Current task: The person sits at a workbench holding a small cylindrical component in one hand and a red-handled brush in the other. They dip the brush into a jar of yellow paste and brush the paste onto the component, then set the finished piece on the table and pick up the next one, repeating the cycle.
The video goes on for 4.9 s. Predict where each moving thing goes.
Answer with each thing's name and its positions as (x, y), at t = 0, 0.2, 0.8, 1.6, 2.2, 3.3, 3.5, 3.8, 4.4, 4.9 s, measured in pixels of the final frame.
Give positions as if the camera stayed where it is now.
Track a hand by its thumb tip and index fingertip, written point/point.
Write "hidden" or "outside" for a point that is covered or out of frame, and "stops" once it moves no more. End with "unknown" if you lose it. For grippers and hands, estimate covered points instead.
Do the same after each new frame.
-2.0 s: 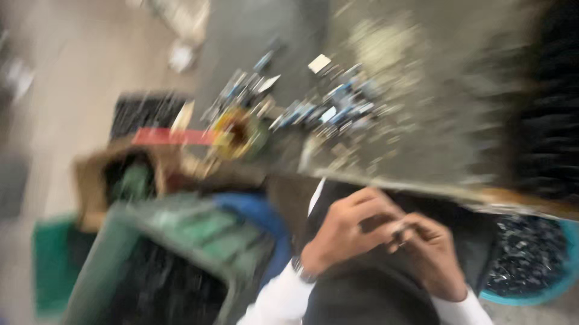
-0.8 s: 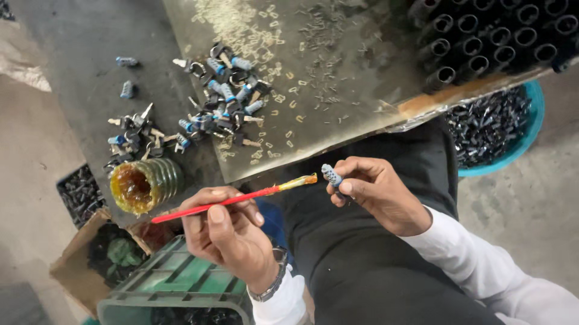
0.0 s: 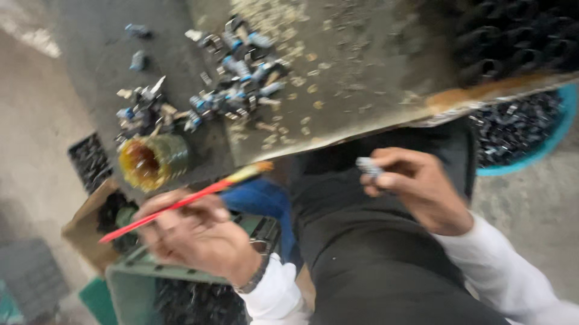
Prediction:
red-handled brush: (188, 201) (97, 236) (91, 191) (91, 191) (91, 191) (91, 191) (91, 191) (91, 191) (91, 191) (88, 201)
grey-blue lock cylinder with key: (369, 169) (433, 158) hidden hidden hidden hidden hidden hidden hidden hidden
grey-blue lock cylinder with key: hidden hidden hidden (366, 145) (404, 160) (366, 170) (363, 169) (369, 170) (355, 167) (352, 155)
left hand: (163, 216)/(170, 203) (77, 254)/(78, 239) (261, 113)/(237, 119) (368, 202)/(354, 186) (350, 140)/(348, 121) (355, 173)/(350, 164) (354, 173)/(348, 165) (359, 176)/(352, 165) (110, 215)/(107, 207) (65, 219)/(70, 206)
right hand: (386, 178)/(377, 167) (437, 165)/(429, 150) (479, 125)/(490, 112) (371, 151)/(335, 164) (416, 158)/(378, 163) (368, 184)/(378, 171) (365, 182)/(375, 171) (373, 187)/(382, 176) (358, 177)/(362, 169) (360, 161)/(354, 152)

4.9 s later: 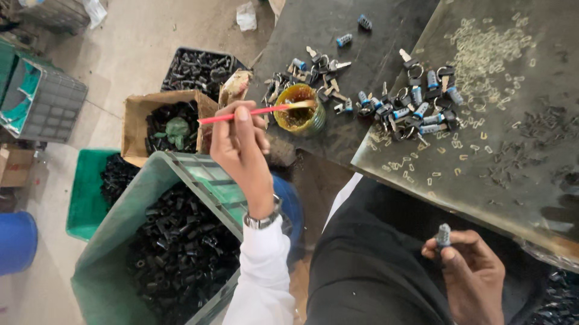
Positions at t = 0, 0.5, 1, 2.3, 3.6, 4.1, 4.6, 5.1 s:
red-handled brush: (258, 112) (386, 176) (400, 203) (246, 123) stops
grey-blue lock cylinder with key: (443, 238) (458, 234) (462, 241) hidden hidden hidden hidden hidden
grey-blue lock cylinder with key: hidden hidden hidden hidden (502, 302) (492, 280) (495, 263) (503, 267)
left hand: (243, 112)/(250, 106) (362, 167)/(371, 164) (390, 189)/(395, 194) (277, 156)/(274, 148) (486, 230)/(504, 215) (460, 231)/(467, 224) (461, 249)/(468, 237) (467, 234)/(468, 227)
right hand: (447, 248)/(446, 237) (465, 243)/(451, 234) (470, 253)/(463, 243) outside (492, 295)/(490, 266) (470, 271)/(458, 266) (468, 252)/(460, 249) (475, 241)/(478, 238)

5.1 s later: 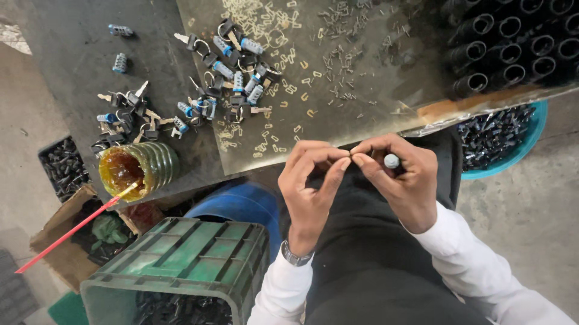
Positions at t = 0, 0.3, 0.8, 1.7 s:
grey-blue lock cylinder with key: (392, 162) (394, 153) (396, 153) (398, 149)
left hand: (346, 159)/(341, 154) (349, 156)/(341, 150) (351, 153)/(346, 147) (321, 159)/(318, 159)
right hand: (359, 156)/(360, 151) (365, 155)/(360, 154) (362, 156)/(363, 152) (403, 143)/(369, 143)

